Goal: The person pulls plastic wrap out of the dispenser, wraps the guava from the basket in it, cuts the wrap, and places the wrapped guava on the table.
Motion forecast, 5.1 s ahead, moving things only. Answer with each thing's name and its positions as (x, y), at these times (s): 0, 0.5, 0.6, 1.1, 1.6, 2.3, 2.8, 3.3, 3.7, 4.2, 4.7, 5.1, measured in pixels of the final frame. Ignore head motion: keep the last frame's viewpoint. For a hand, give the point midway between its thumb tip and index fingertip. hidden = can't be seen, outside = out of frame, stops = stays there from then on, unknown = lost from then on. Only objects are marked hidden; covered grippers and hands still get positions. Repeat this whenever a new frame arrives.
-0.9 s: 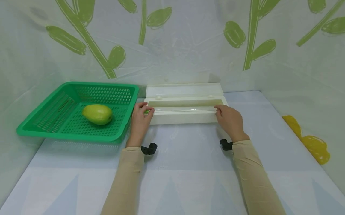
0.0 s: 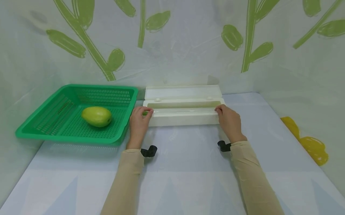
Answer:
left hand: (151, 110) (151, 108) (151, 108) (151, 108) (151, 107) (154, 117) (155, 126) (155, 127) (154, 125) (158, 125) (158, 126) (160, 123)
right hand: (216, 110) (219, 108) (219, 107) (220, 106) (221, 105) (223, 112) (223, 113) (226, 115) (222, 118) (218, 120) stops

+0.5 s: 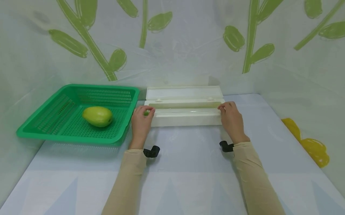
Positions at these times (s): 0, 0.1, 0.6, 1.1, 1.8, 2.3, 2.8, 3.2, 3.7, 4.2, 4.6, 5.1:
left hand: (152, 109) (153, 108) (152, 108) (152, 108) (155, 117) (156, 126) (156, 127) (155, 125) (159, 126) (159, 126) (161, 123) (159, 121)
right hand: (220, 108) (221, 108) (222, 106) (222, 106) (224, 113) (224, 113) (227, 116) (223, 119) (219, 121) (218, 120) stops

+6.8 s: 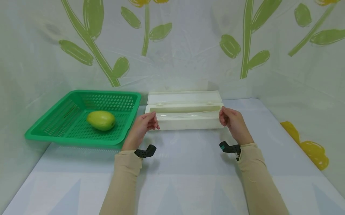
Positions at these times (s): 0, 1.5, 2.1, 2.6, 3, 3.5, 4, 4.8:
left hand: (154, 117) (154, 114) (153, 113) (153, 112) (151, 112) (149, 112) stops
right hand: (220, 112) (223, 110) (224, 110) (225, 109) (226, 108) (226, 108) stops

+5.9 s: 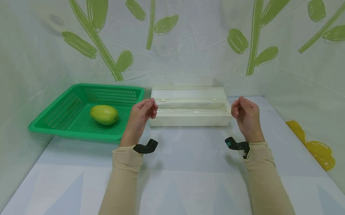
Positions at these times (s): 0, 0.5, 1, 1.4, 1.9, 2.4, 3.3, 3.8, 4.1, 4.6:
left hand: (154, 103) (152, 103) (151, 102) (151, 101) (150, 100) (148, 99) (147, 98) (146, 98) (145, 97) (143, 97)
right hand: (237, 102) (238, 102) (240, 101) (240, 100) (241, 100) (242, 99) (245, 98) (247, 98) (248, 99) (251, 100)

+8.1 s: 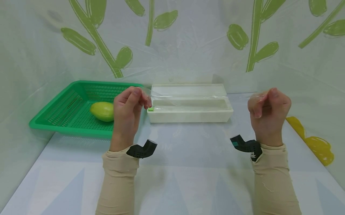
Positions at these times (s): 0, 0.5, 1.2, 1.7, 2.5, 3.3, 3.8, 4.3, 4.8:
clear plastic wrap: (196, 99) (196, 102) (195, 109) (193, 114) (193, 124) (192, 139) (193, 143) (192, 148) (193, 150)
left hand: (140, 95) (143, 96) (153, 98) (158, 109) (154, 133) (151, 162) (152, 171) (151, 181) (149, 187)
right hand: (264, 96) (258, 96) (242, 97) (235, 104) (236, 127) (238, 159) (236, 170) (234, 183) (234, 187)

